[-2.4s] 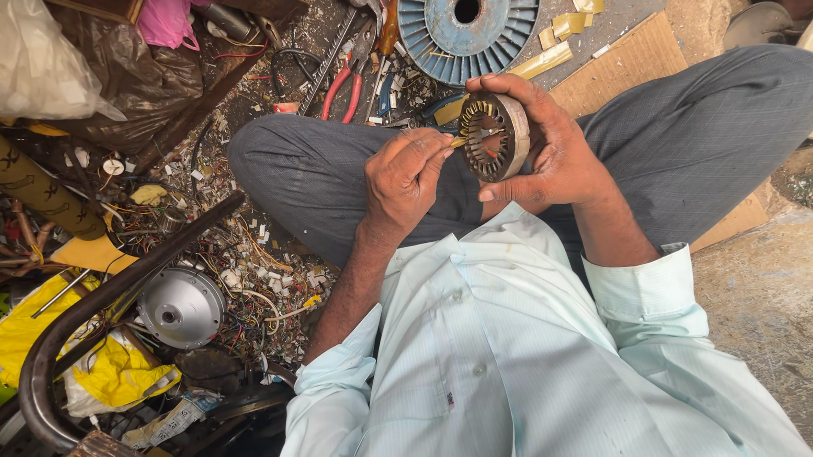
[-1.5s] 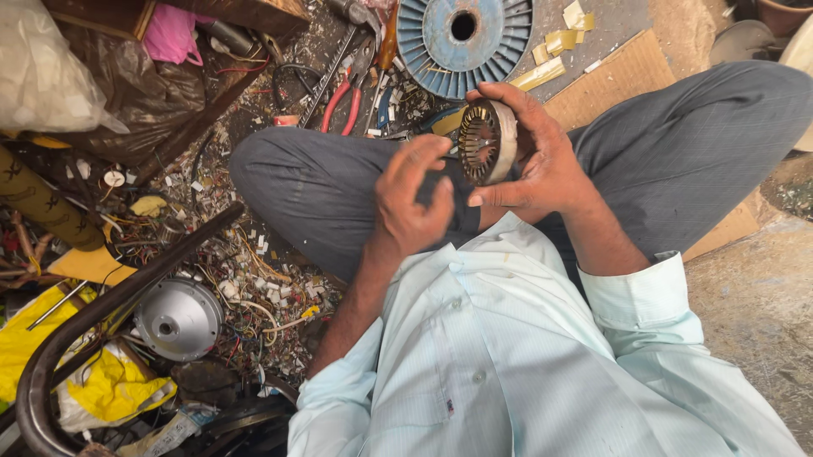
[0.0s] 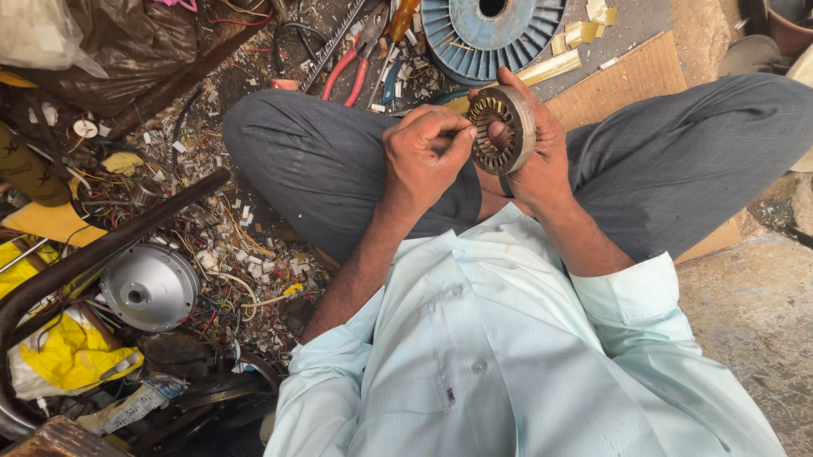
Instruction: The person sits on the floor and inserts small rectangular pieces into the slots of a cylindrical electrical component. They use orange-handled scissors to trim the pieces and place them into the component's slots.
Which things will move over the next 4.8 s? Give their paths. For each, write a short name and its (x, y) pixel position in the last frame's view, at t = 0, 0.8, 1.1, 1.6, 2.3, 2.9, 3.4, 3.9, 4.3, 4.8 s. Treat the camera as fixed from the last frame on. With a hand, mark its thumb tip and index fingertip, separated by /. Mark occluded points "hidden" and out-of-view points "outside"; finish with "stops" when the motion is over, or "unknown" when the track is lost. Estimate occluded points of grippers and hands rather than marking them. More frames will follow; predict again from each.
slotted metal motor stator: (500, 129) (499, 130) (513, 124) (576, 107) (535, 119) (528, 121) (525, 123) (525, 122) (498, 156) (511, 142)
orange-handled scissors: hidden hidden hidden (501, 158) (456, 111) (415, 108) (439, 113) (445, 216) (407, 114) (369, 152)
left hand: (469, 130)/(465, 124) (474, 131)/(468, 125) (446, 135)/(444, 125) (482, 154)/(480, 151) (472, 117)/(469, 104) (460, 106)/(455, 94) (486, 108)/(481, 99) (519, 151)/(507, 141) (491, 111)/(491, 100) (444, 133)/(436, 118)
right hand: (492, 126)/(503, 72) (492, 125)/(500, 79) (501, 124)/(511, 64) (552, 109)/(585, 42) (521, 109)/(542, 56) (526, 110)/(542, 70) (518, 112)/(533, 73) (507, 127)/(536, 89) (530, 126)/(496, 110) (498, 127)/(482, 107)

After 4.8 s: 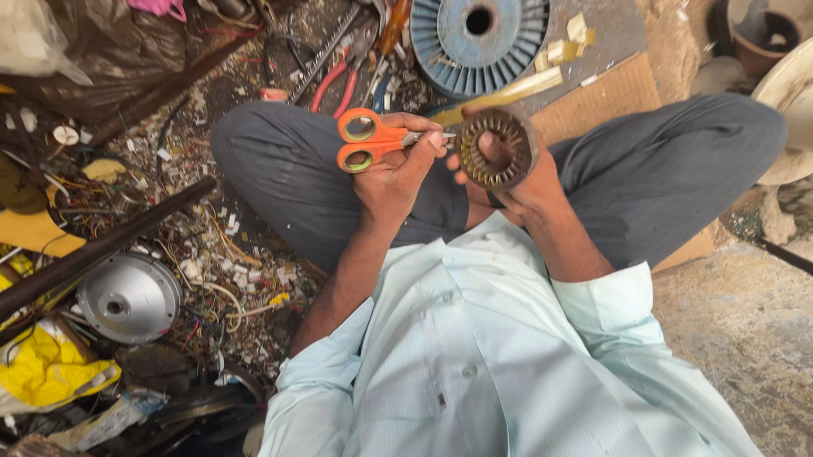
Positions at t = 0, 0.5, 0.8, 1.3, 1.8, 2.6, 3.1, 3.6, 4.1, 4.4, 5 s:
slotted metal motor stator: (497, 149) (500, 142) (508, 134) (511, 136) (510, 136) (500, 87) (483, 46) stops
orange-handled scissors: (384, 140) (407, 138) (436, 138) (413, 138) (361, 132) (439, 202) (458, 152) stops
small yellowish insulation piece: hidden hidden hidden hidden hidden hidden hidden hidden (524, 136) (477, 180) (470, 189)
left hand: (434, 137)/(426, 123) (454, 135)/(447, 124) (472, 127)/(467, 118) (461, 133)/(458, 121) (414, 127)/(409, 118) (441, 172)/(439, 172) (446, 161)/(447, 160) (444, 159)/(445, 151) (477, 163)/(485, 154) (469, 179)/(476, 169) (461, 188)/(459, 178)
right hand: (487, 133)/(470, 114) (493, 128)/(481, 106) (502, 120)/(493, 102) (505, 119)/(498, 96) (508, 120)/(499, 97) (530, 72)/(513, 38) (541, 16)/outside (569, 51)/(571, 43) (532, 130)/(530, 132) (483, 190)/(485, 178) (476, 187)/(475, 182)

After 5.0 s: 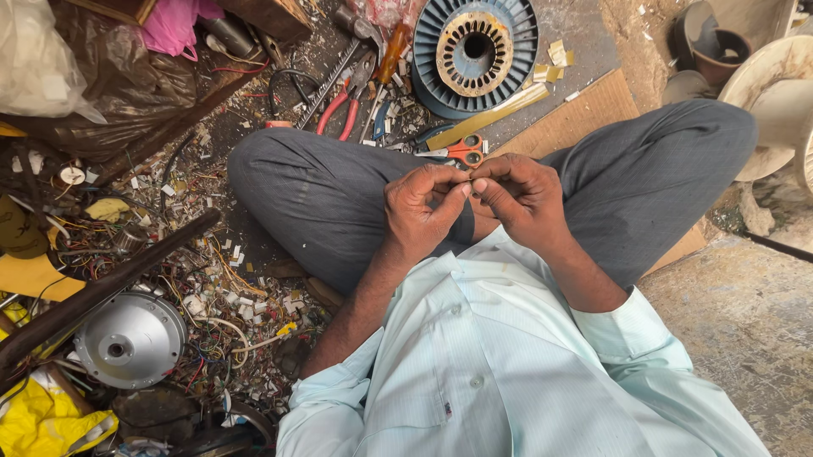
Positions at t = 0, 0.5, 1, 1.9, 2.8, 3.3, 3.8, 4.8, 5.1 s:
left hand: (464, 185)/(461, 175) (465, 193)/(463, 187) (467, 191)/(466, 185) (463, 189)/(460, 186) (451, 185)/(452, 175) (455, 191)/(453, 187) (456, 191)/(457, 183) (457, 192)/(451, 189) (468, 189)/(463, 182)
right hand: (478, 183)/(476, 179) (477, 187)/(473, 184) (478, 187)/(475, 187) (474, 189)/(473, 185) (461, 198)/(463, 192) (468, 191)/(465, 188) (469, 188)/(466, 187) (468, 189)/(468, 191) (475, 183)/(473, 183)

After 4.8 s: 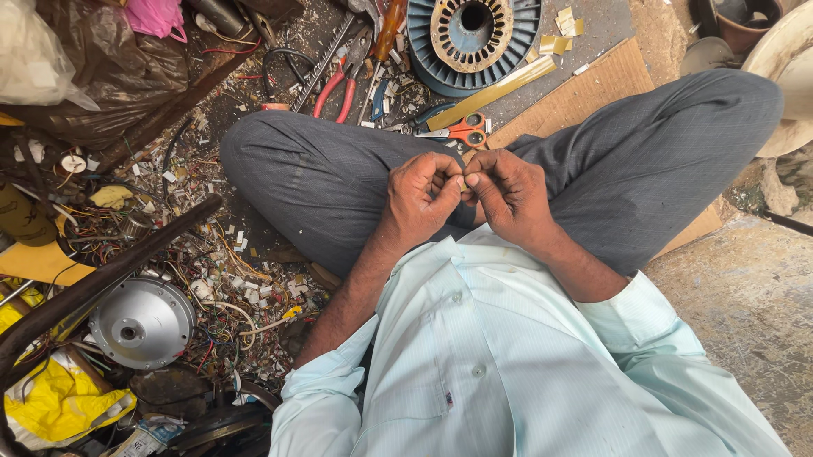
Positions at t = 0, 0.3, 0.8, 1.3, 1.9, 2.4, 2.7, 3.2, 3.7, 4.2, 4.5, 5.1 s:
slotted metal motor stator: (471, 28) (471, 28) (471, 28) (471, 28) (471, 28) (471, 28) (471, 28) (471, 28) (503, 48) (507, 132) (499, 137) (504, 130)
small yellowish insulation piece: (465, 183) (471, 170) (471, 180) (464, 173) (463, 173) (464, 183) (469, 175) (439, 163) (419, 161) (469, 154) (467, 143) (463, 140)
left hand: (459, 178)/(453, 176) (470, 176)/(465, 169) (462, 172)/(464, 172) (457, 174)/(452, 166) (460, 172)/(457, 167) (453, 183)/(450, 176) (459, 186)/(458, 169) (436, 172)/(430, 160) (420, 170)/(414, 155) (465, 159)/(461, 150) (458, 149)/(457, 136) (458, 152)/(452, 125)
right hand: (471, 176)/(471, 177) (478, 169)/(476, 169) (482, 169)/(472, 168) (474, 169)/(476, 161) (474, 171)/(472, 167) (472, 188)/(473, 178) (473, 187)/(469, 178) (465, 136)/(501, 44) (488, 104)/outside (533, 171)/(510, 69) (508, 189)/(503, 88) (507, 188)/(513, 84)

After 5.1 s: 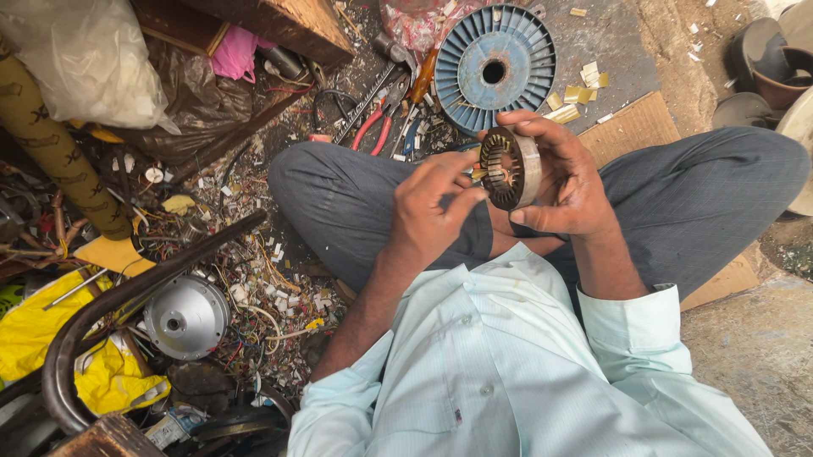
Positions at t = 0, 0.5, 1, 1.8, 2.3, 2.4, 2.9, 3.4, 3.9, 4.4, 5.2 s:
slotted metal motor stator: (511, 169) (510, 169) (514, 170) (488, 148) (506, 156) (511, 154) (545, 137) (574, 135) (582, 137) (555, 148) (550, 143)
orange-handled scissors: (476, 174) (476, 174) (476, 174) (476, 174) (476, 174) (476, 174) (476, 174) (476, 174) (391, 196) (451, 156) (496, 193)
left hand: (475, 185)/(471, 162) (473, 178)/(471, 169) (469, 182)/(467, 164) (489, 192)/(479, 159) (484, 188)/(488, 166) (487, 187)/(491, 165) (456, 183)/(454, 166) (461, 188)/(470, 177) (441, 197)/(433, 183) (494, 153)/(491, 142) (536, 167)/(529, 155)
right hand: (516, 220)/(523, 130) (517, 223)/(523, 133) (519, 221)/(529, 129) (501, 168)/(511, 110) (506, 160)/(508, 111) (505, 161)/(510, 112) (538, 130)/(539, 93) (604, 116)/(563, 89) (561, 142)/(577, 81) (543, 147)/(555, 97) (520, 153)/(565, 111)

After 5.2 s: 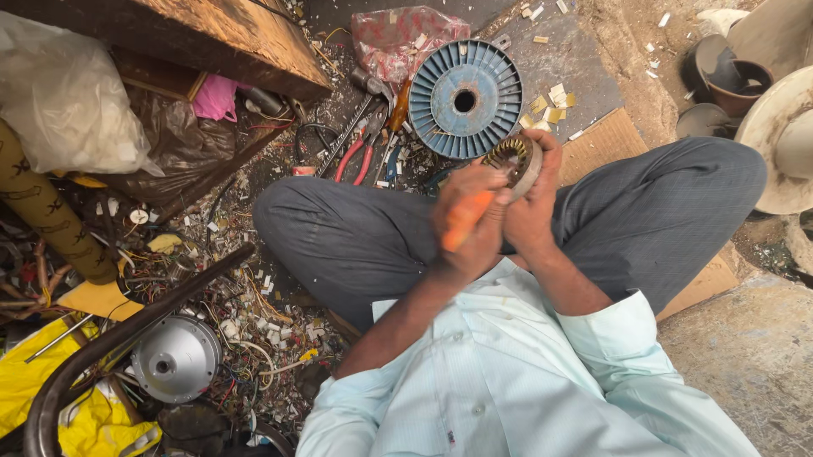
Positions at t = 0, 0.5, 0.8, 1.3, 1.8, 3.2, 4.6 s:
slotted metal motor stator: (513, 165) (478, 210) (485, 189) (484, 186) (480, 191) (472, 115) (473, 114)
orange-handled scissors: (466, 216) (472, 118) (400, 149) (408, 185) (377, 168) (477, 216) (477, 216)
left hand: (501, 188)/(493, 178) (495, 155)/(493, 146) (447, 149)/(445, 132) (442, 183)/(436, 173) (421, 171)/(425, 164) (464, 225)/(467, 210) (463, 228)/(463, 218)
right hand: (488, 175)/(525, 134) (473, 189)/(457, 182) (471, 181)/(457, 163) (472, 173)/(461, 150) (475, 178)/(469, 148) (481, 107)/(473, 86) (537, 115)/(539, 94)

